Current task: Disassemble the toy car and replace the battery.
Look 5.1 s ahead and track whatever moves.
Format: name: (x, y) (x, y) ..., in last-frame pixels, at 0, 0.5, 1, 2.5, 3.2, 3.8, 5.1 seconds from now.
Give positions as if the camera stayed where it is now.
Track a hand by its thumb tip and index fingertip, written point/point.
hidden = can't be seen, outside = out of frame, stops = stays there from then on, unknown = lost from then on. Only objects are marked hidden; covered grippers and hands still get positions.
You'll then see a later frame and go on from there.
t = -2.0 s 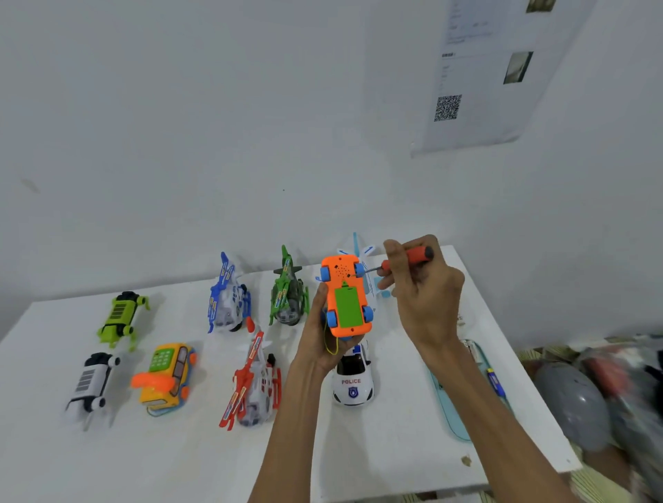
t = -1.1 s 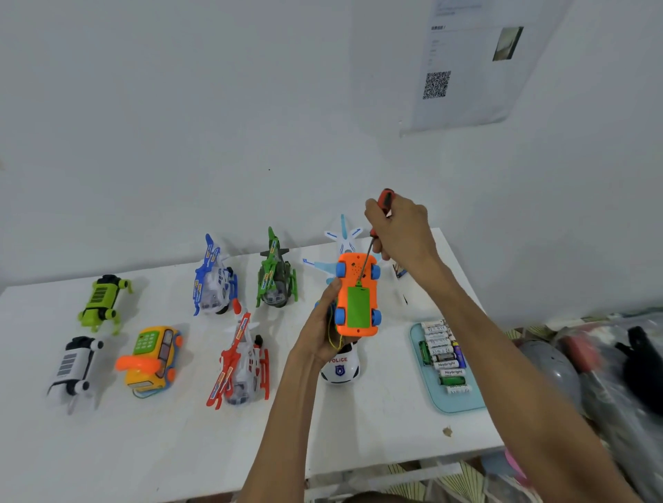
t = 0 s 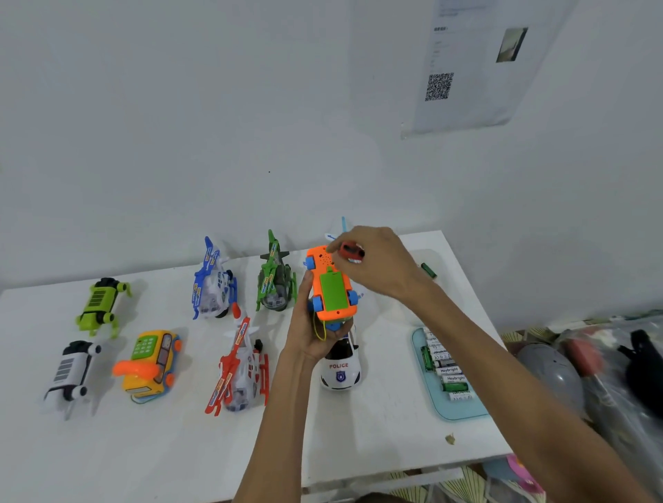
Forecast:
green and orange toy phone car: (330, 285) (322, 285) (311, 289) (307, 295) (311, 289) (321, 301) (312, 282)
red-handled screwdriver: (351, 252) (350, 267) (393, 289) (383, 299) (342, 264) (345, 246) (323, 336)
green battery cover: (334, 290) (327, 293) (385, 315) (383, 342) stops
green battery: hidden hidden (318, 298) (314, 304) (318, 298) (327, 311) (318, 284)
red battery: hidden hidden (308, 300) (305, 305) (307, 300) (316, 312) (308, 288)
left hand: (313, 275)/(344, 282) (305, 276)/(333, 280) (297, 281)/(323, 284) (288, 289)/(319, 289) (291, 281)/(323, 282) (315, 290)/(343, 296) (299, 277)/(330, 288)
right hand: (337, 255)/(329, 251) (330, 274)/(329, 271) (382, 296)/(382, 299) (375, 278)/(383, 287) (348, 246)/(351, 245) (348, 211)/(354, 219) (323, 343)/(332, 341)

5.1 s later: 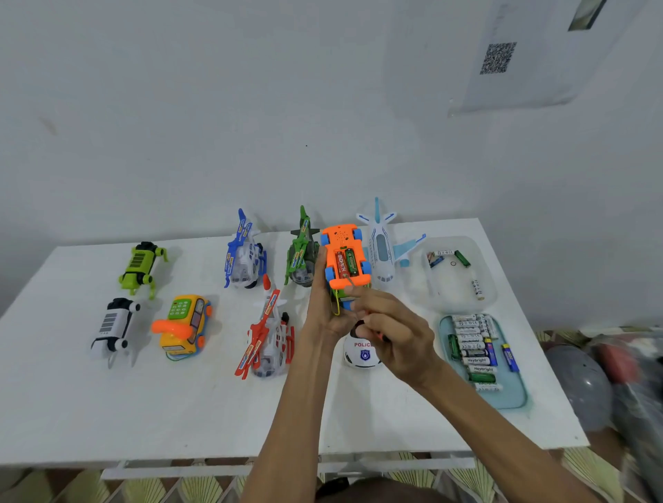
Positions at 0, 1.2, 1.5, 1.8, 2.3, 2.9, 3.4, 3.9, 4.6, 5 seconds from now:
green and orange toy phone car: (345, 259) (344, 274) (346, 273) (352, 277) (374, 279) (450, 314) (451, 319) (448, 319) (436, 323) (434, 324)
red-handled screwdriver: (359, 311) (408, 285) (416, 292) (425, 300) (440, 316) stops
green battery: (351, 261) (349, 279) (354, 277) (361, 280) (426, 280) (490, 338) hidden hidden (498, 353) (498, 353)
red battery: (341, 264) (339, 280) (344, 280) (351, 285) (371, 286) (444, 320) (447, 326) (474, 343) (512, 366) (504, 378)
left hand: (333, 253)/(363, 267) (327, 265)/(354, 272) (333, 262)/(358, 266) (341, 269)/(364, 273) (361, 267)/(389, 279) (435, 301)/(464, 316) (440, 307)/(463, 319) (438, 314)/(458, 322) (423, 312)/(450, 322) (420, 311)/(448, 323)
right hand: (358, 318)/(367, 317) (397, 273)/(396, 270) (359, 274)/(355, 252) (356, 276)/(359, 267) (431, 260)/(428, 258) (490, 346)/(498, 338) (467, 330)/(467, 314) (452, 339)/(450, 321) (509, 374)/(516, 372) (505, 382)/(513, 382)

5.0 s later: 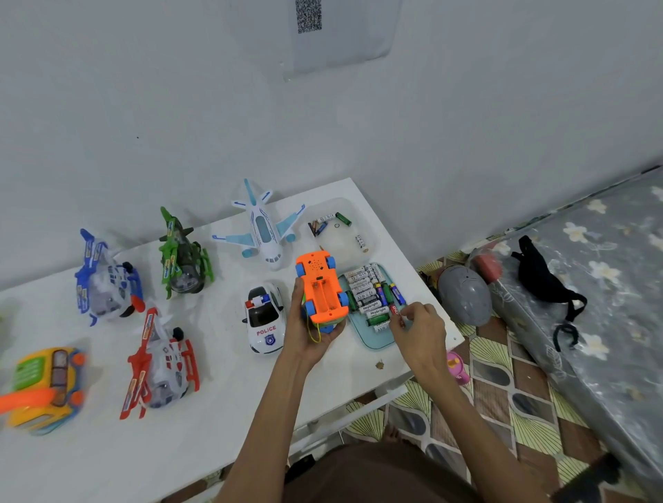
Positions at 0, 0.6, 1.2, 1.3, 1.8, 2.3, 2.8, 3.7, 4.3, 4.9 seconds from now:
green and orange toy phone car: (322, 288) (310, 242) (295, 235) (295, 235) (295, 231) (285, 233) (283, 236) (277, 239) (285, 235) (293, 235)
white battery: (362, 243) (361, 238) (354, 221) (356, 209) (334, 194) (288, 232) (280, 243) (275, 253) (284, 248) (296, 248)
green battery: (343, 219) (343, 219) (343, 219) (343, 219) (343, 219) (343, 219) (343, 219) (334, 214) (327, 209) (303, 230)
left hand: (307, 281)/(335, 283) (292, 236)/(320, 233) (288, 230)/(309, 232) (284, 229)/(304, 230) (284, 222)/(304, 224) (271, 229)/(295, 222) (268, 235)/(295, 232) (267, 233)/(288, 233) (267, 233)/(294, 226) (279, 232)/(301, 227)
right hand: (395, 316)/(402, 314) (368, 238)/(360, 228) (355, 227)/(355, 209) (355, 216)/(353, 200) (343, 176)/(336, 182) (288, 224)/(297, 221) (274, 255)/(289, 241) (343, 233)/(340, 213) (327, 204)/(326, 199) (300, 232)/(300, 219)

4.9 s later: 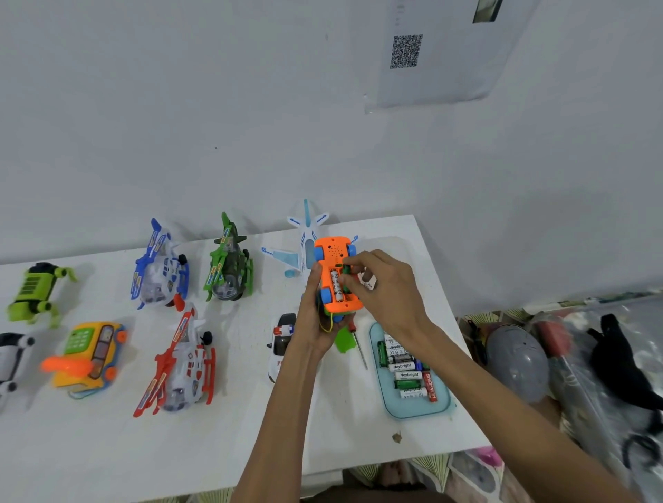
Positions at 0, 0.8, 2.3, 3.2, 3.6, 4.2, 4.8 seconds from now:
green and orange toy phone car: (337, 274) (306, 255) (302, 278) (313, 285) (311, 286) (313, 286) (313, 278)
green battery cover: (345, 339) (345, 339) (299, 286) (306, 299) (308, 297) (309, 302) (313, 293)
white battery: (337, 285) (303, 264) (297, 287) hidden hidden hidden hidden
green battery: (347, 272) (314, 262) hidden hidden hidden hidden hidden
left hand: (323, 268)/(347, 266) (286, 248)/(321, 248) (283, 272)/(315, 269) (290, 279)/(320, 275) (288, 278)/(319, 275) (294, 281)/(322, 279) (298, 267)/(322, 266)
right hand: (343, 276)/(346, 262) (360, 293)/(353, 289) (311, 270)/(304, 253) (316, 279)/(317, 267) (319, 277)/(322, 266) (317, 283)/(315, 269) (310, 265)/(322, 264)

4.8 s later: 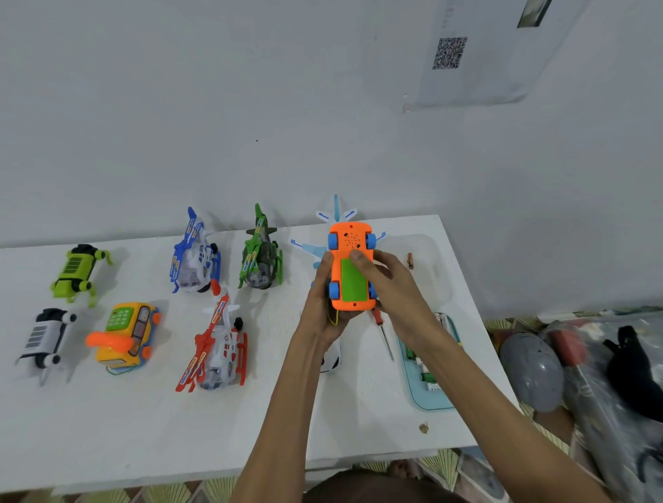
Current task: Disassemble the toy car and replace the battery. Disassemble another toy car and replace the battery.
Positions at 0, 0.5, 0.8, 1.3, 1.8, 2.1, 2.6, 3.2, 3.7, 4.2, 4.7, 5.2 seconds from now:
green and orange toy phone car: (352, 267) (359, 251) (353, 230) (225, 240) (99, 235) (78, 228) (80, 235) (90, 234) (105, 225) (123, 233) stops
green battery cover: (354, 280) (370, 258) hidden hidden hidden hidden hidden hidden hidden hidden hidden hidden
blue toy phone handset: hidden hidden (313, 262) (205, 229) (141, 220) (103, 215) (174, 226) (151, 195) (74, 207) (90, 219) (97, 208) (103, 213)
left hand: (339, 255)/(357, 258) (343, 242)/(359, 247) (306, 241)/(330, 232) (189, 226)/(201, 218) (78, 216)/(81, 201) (62, 225)/(97, 232) (49, 234)/(91, 234) (75, 224)/(105, 230) (90, 211)/(111, 227) (107, 223)/(127, 232) (97, 212)/(123, 228) (107, 215)/(121, 235)
right hand: (355, 253)/(360, 254) (347, 256)/(379, 225) (339, 244)/(364, 234) (220, 235)/(229, 237) (104, 237)/(109, 241) (71, 238)/(80, 237) (169, 211)/(159, 218) (146, 205)/(142, 211) (78, 216)/(87, 205) (94, 224)/(107, 213) (103, 218)/(113, 217) (110, 219)/(115, 220)

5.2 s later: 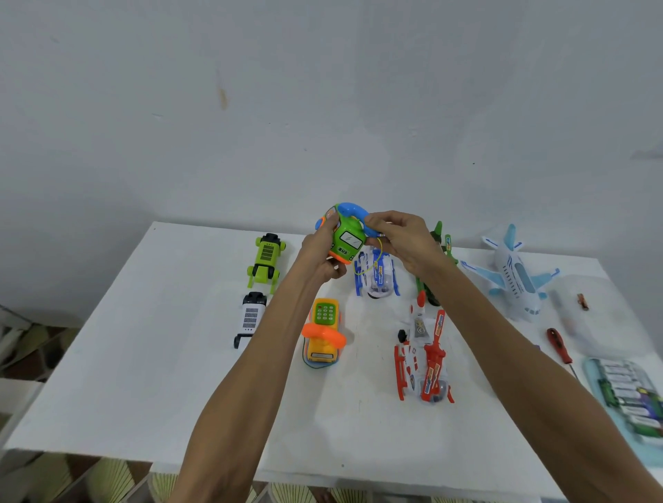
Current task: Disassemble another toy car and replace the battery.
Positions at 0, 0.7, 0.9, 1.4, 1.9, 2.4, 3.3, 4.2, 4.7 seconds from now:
green and orange toy phone car: (346, 234) (339, 240) (337, 241) (327, 249) (321, 259) (323, 265) stops
yellow and blue toy phone car: (324, 331) (324, 331) (324, 331) (324, 331) (324, 331) (324, 331) (331, 314) (546, 339) (554, 335)
blue toy phone handset: (356, 213) (347, 220) (341, 221) (328, 239) (324, 256) (325, 260) stops
left hand: (343, 214)/(342, 233) (334, 219)/(342, 237) (332, 221)/(338, 238) (318, 242)/(327, 251) (320, 243)/(327, 260) (322, 247)/(319, 272) (338, 296)/(338, 298) (584, 335)/(552, 326) (558, 331)/(578, 332)
right hand: (366, 220)/(366, 221) (358, 227)/(361, 222) (353, 227)/(357, 222) (334, 248)/(337, 239) (324, 261)/(326, 251) (326, 267)/(333, 254) (351, 299)/(337, 301) (585, 339)/(579, 326) (650, 351)/(641, 341)

